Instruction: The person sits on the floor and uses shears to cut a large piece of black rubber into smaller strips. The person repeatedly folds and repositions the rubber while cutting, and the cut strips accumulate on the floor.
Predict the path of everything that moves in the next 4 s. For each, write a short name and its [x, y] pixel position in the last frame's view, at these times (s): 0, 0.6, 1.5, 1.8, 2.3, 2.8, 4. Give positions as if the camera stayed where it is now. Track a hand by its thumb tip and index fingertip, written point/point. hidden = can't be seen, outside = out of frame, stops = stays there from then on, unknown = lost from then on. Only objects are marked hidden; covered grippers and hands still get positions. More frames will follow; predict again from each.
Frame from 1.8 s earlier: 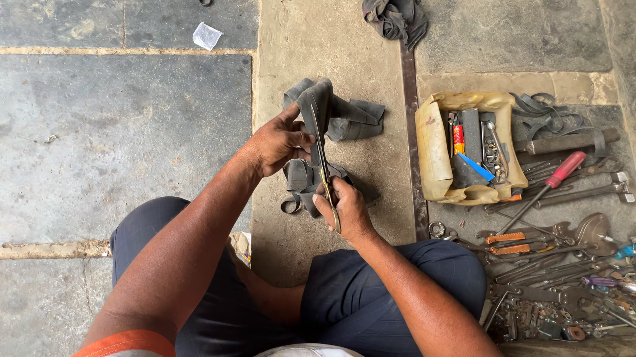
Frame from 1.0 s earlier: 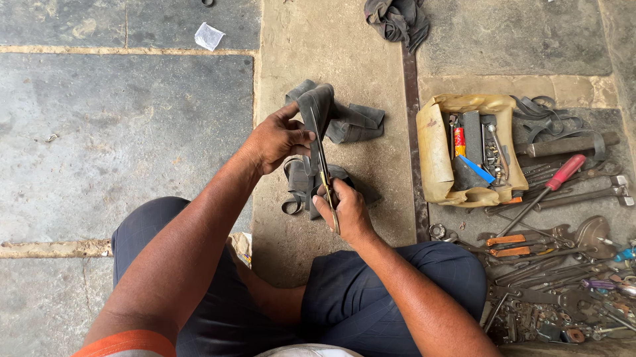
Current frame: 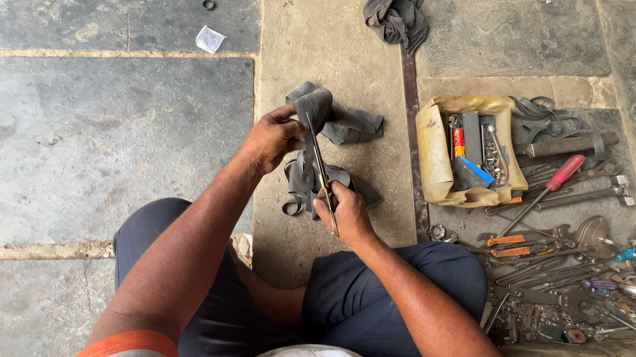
left hand: [303, 130]/[306, 107] [307, 139]/[306, 106] [302, 126]/[306, 107] [310, 140]/[305, 109] [304, 127]/[308, 106] [310, 136]/[312, 107] [316, 139]/[314, 106]

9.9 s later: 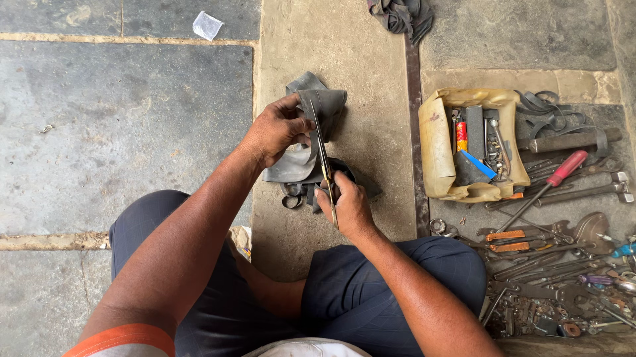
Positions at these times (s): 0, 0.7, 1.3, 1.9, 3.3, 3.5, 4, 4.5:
large piece of black rubber: [324, 113] [323, 113] [325, 116] [330, 125] [328, 125] [329, 123] [329, 125] [322, 122]

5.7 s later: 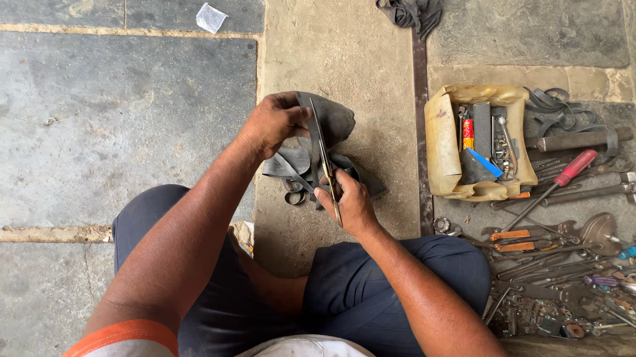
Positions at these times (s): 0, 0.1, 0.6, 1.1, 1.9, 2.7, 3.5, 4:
left hand: [309, 110]/[313, 108] [308, 110]/[312, 107] [304, 106]/[304, 102] [315, 120]/[317, 103] [315, 122]/[318, 106] [317, 124]/[315, 104] [315, 118]/[319, 106] [307, 111]/[313, 102]

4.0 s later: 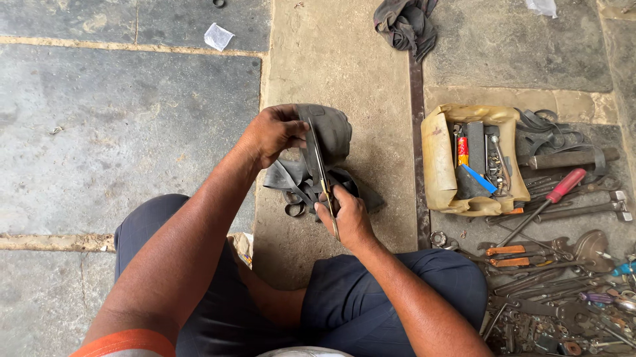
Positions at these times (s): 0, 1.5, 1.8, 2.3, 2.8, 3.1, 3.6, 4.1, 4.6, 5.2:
large piece of black rubber: [328, 134] [331, 140] [335, 145] [330, 142] [330, 143] [325, 142] [329, 143] [322, 140] stops
left hand: [307, 125]/[312, 117] [310, 129]/[315, 121] [319, 140]/[322, 123] [309, 127]/[313, 119] [313, 135]/[317, 118] [307, 126]/[313, 115] [312, 129]/[309, 122] [305, 123]/[304, 112] [316, 138]/[311, 128] [308, 127]/[305, 120]

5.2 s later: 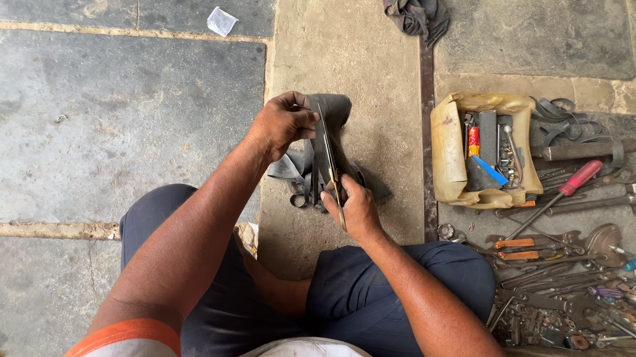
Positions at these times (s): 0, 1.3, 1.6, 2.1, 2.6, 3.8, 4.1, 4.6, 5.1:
left hand: [315, 115]/[312, 108] [323, 125]/[322, 102] [314, 118]/[315, 100] [321, 124]/[322, 101] [315, 113]/[319, 98] [324, 123]/[323, 106] [316, 108]/[319, 107] [320, 112]/[321, 119] [313, 106]/[318, 114]

